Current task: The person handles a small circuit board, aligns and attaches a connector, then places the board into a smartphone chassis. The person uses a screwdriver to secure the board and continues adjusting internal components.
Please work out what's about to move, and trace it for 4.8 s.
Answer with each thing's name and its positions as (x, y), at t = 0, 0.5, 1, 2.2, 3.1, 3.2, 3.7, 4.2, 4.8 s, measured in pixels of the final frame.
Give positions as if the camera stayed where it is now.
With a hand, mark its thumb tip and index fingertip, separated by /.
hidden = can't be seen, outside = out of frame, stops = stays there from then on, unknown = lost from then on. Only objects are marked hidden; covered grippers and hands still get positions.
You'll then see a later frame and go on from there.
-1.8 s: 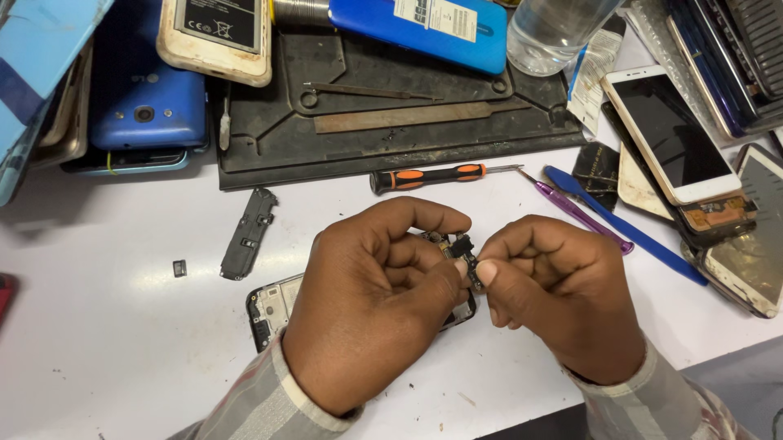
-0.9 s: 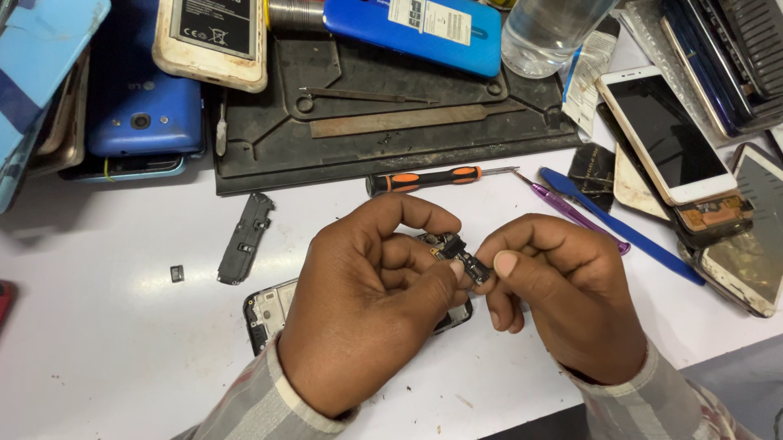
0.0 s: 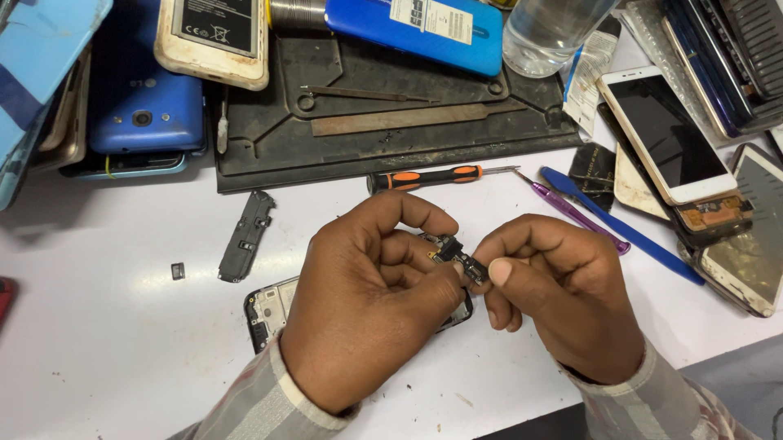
small black circuit board: (455, 255) (455, 265) (465, 255) (473, 257) (466, 263) (466, 263) (459, 263) (445, 284) (443, 288)
tiny black connector cover: (476, 270) (477, 281) (500, 269) (492, 266) (488, 274) (488, 274) (478, 271) (472, 294) (471, 295)
left hand: (456, 276)/(451, 239) (464, 289)/(448, 257) (481, 270)/(454, 240) (477, 274)/(466, 253) (462, 276)/(451, 259) (464, 276)/(450, 259) (459, 275)/(445, 258) (466, 292)/(439, 284) (463, 296)/(437, 288)
right hand: (503, 266)/(483, 265) (492, 276)/(485, 272) (496, 298)/(503, 249) (512, 261)/(495, 266) (514, 259)/(489, 268) (510, 259)/(489, 271) (496, 263)/(483, 275) (491, 280)/(475, 286) (490, 282)/(476, 290)

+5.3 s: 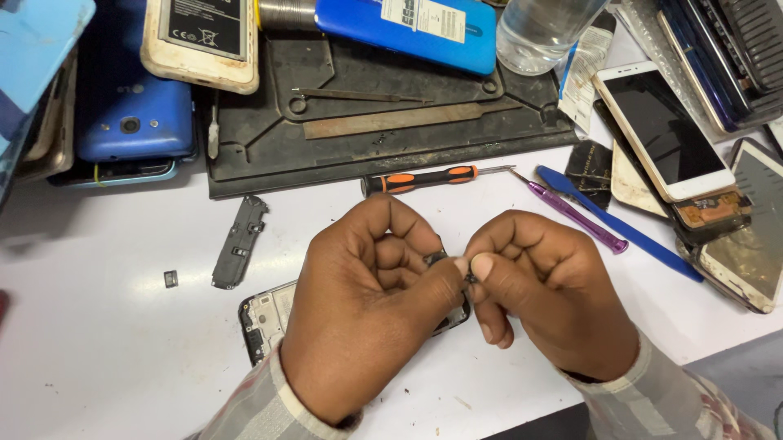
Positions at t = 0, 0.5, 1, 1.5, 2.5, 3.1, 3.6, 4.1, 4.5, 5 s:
small black circuit board: (443, 260) (461, 261) (457, 263) (456, 264) (458, 269) (461, 273) (464, 268) stops
tiny black connector cover: (470, 276) (477, 269) (471, 279) (471, 283) (468, 295) (473, 293) (475, 288) stops
left hand: (457, 271)/(435, 260) (449, 268)/(446, 249) (452, 274)/(448, 255) (452, 275)/(451, 258) (452, 273)/(455, 257) (458, 274)/(458, 258) (453, 270)/(459, 251) (461, 267)/(468, 247) stops
right hand: (484, 264)/(473, 271) (501, 253)/(483, 266) (483, 266)/(475, 272) (484, 268)/(475, 275) (482, 281)/(474, 288) (491, 271)/(477, 284) (503, 269)/(481, 276) (499, 273)/(485, 275) stops

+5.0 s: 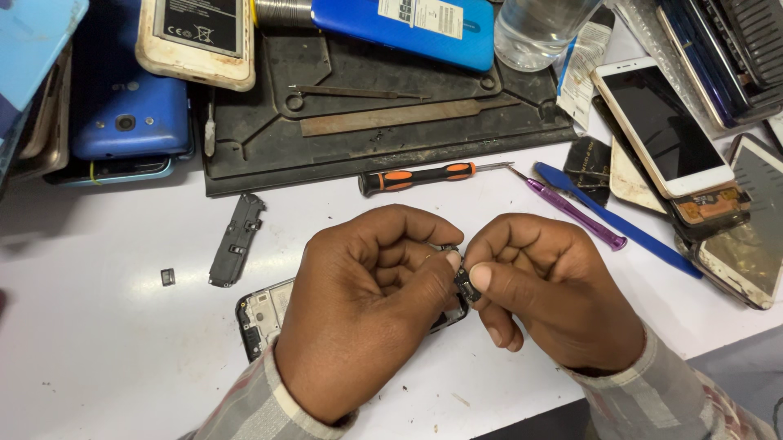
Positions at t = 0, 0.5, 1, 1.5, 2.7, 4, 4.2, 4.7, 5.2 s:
small black circuit board: (458, 265) (457, 267) (459, 265) (456, 261) (464, 259) (475, 270) (482, 281) (508, 312) (515, 315)
tiny black connector cover: (466, 285) (465, 289) (470, 286) (467, 280) (476, 277) (486, 285) (492, 296) (521, 309) (537, 304)
left hand: (452, 265)/(458, 249) (450, 266)/(456, 249) (448, 265)/(456, 243) (443, 266)/(456, 227) (455, 264)/(451, 233) (469, 277)/(473, 240) (473, 289)/(477, 254) (497, 317)/(488, 292) (542, 344)/(535, 331)
right hand: (485, 273)/(474, 277) (482, 275)/(474, 278) (506, 269)/(478, 269) (485, 299)/(477, 236) (494, 296)/(488, 266) (504, 287)/(497, 276) (513, 306)/(498, 288) (553, 314)/(525, 302) (572, 305)/(548, 297)

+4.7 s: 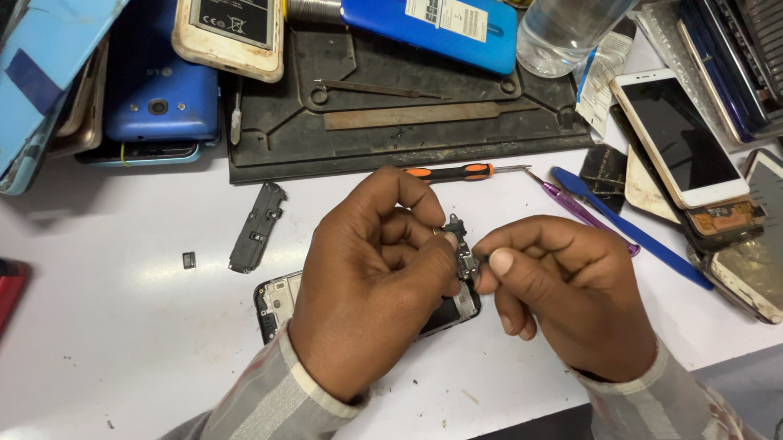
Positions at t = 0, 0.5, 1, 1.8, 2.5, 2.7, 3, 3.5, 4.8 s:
small black circuit board: (460, 246) (467, 250) (470, 259) (472, 257) (465, 254) (465, 254) (465, 254) (464, 259) (468, 263)
tiny black connector cover: (482, 259) (496, 253) (519, 262) (519, 261) (516, 261) (519, 258) (521, 256) (517, 261) (517, 267)
left hand: (450, 250)/(444, 229) (488, 273)/(485, 265) (508, 259)/(510, 269) (509, 267)/(513, 265) (509, 260)/(510, 265) (511, 261)/(513, 263) (514, 259)/(511, 267) (510, 265)/(510, 273) (508, 272)/(508, 276)
right hand: (509, 262)/(487, 254) (526, 252)/(506, 247) (549, 258)/(529, 260) (528, 270)/(526, 268) (537, 261)/(523, 267) (541, 259)/(523, 269) (539, 257)/(521, 266) (541, 260)/(521, 275) (536, 266)/(522, 282)

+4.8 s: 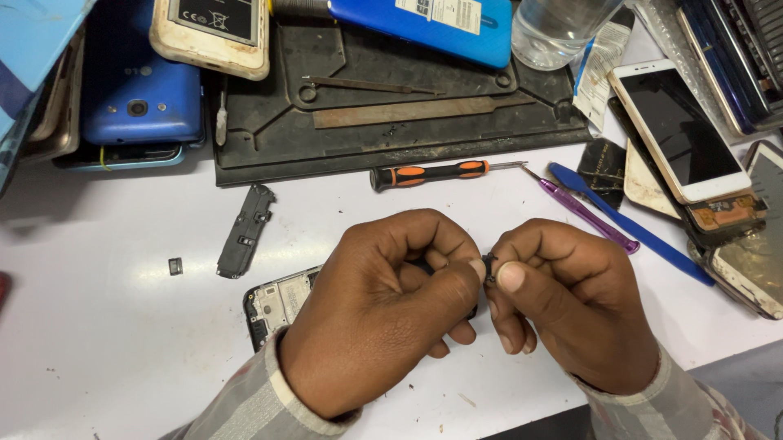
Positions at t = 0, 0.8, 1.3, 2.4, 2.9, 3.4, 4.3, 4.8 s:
small black circuit board: (427, 265) (466, 278) (487, 284) (524, 331) (526, 336) (523, 336) (525, 340) (523, 350)
tiny black connector cover: (488, 268) (490, 266) (521, 282) (538, 334) (534, 338) (533, 338) (537, 344) (535, 351)
left hand: (473, 276)/(476, 280) (478, 275)/(480, 285) (522, 300)/(511, 306) (527, 352)/(535, 295) (528, 358)/(527, 316) (528, 365)/(523, 324) (528, 368)/(525, 324) (525, 377)/(521, 335)
right hand: (512, 266)/(497, 284) (522, 279)/(521, 253) (534, 299)/(536, 280) (559, 336)/(548, 339) (555, 343)/(546, 341) (547, 346)/(547, 345) (559, 341)/(550, 339) (556, 350)/(544, 346)

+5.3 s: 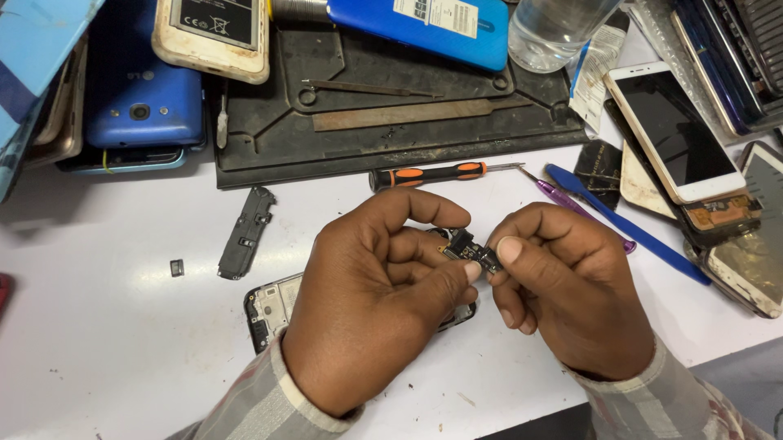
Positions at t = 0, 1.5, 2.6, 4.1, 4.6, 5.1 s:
small black circuit board: (471, 251) (435, 284) (454, 282) (452, 267) (458, 269) (462, 269)
tiny black connector cover: (491, 258) (455, 288) (470, 289) (469, 274) (476, 275) (478, 275)
left hand: (467, 274)/(461, 230) (428, 305)/(429, 266) (455, 297)/(448, 260) (450, 289)/(451, 250) (452, 290)/(452, 251) (454, 289)/(458, 252)
right hand: (515, 247)/(497, 255) (473, 303)/(461, 279) (490, 299)/(480, 278) (482, 275)/(477, 272) (498, 272)/(484, 267) (500, 272)/(484, 272)

